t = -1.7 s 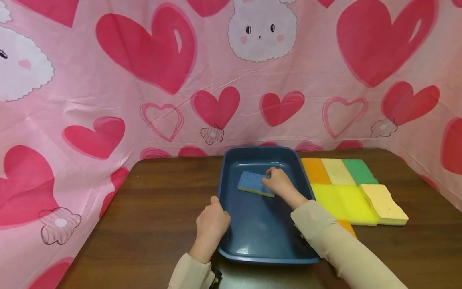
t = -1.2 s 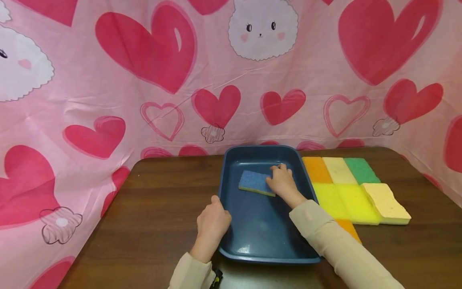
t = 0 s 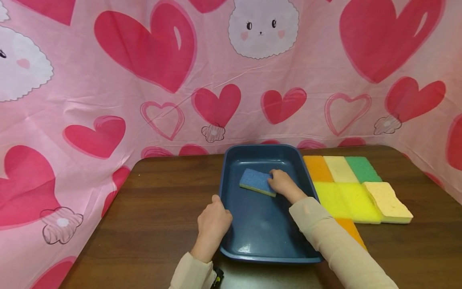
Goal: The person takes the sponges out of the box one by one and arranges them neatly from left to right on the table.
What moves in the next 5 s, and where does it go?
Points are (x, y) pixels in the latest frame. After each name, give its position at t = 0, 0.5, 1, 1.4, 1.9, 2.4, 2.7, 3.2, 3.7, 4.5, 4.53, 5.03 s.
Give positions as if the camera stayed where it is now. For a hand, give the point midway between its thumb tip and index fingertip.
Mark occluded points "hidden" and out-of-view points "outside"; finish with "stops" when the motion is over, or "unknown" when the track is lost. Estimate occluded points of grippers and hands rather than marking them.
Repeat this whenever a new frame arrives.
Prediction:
blue and yellow sponge: (259, 182) (260, 183) (261, 182) (261, 182) (261, 183) (265, 182) (268, 177) (270, 175) (275, 173) (294, 180) (295, 180) (314, 184)
right hand: (271, 177) (271, 179) (273, 181) (270, 181) (269, 181) (273, 182) (277, 179) (279, 176) (285, 176) (306, 185) (307, 186) (328, 190)

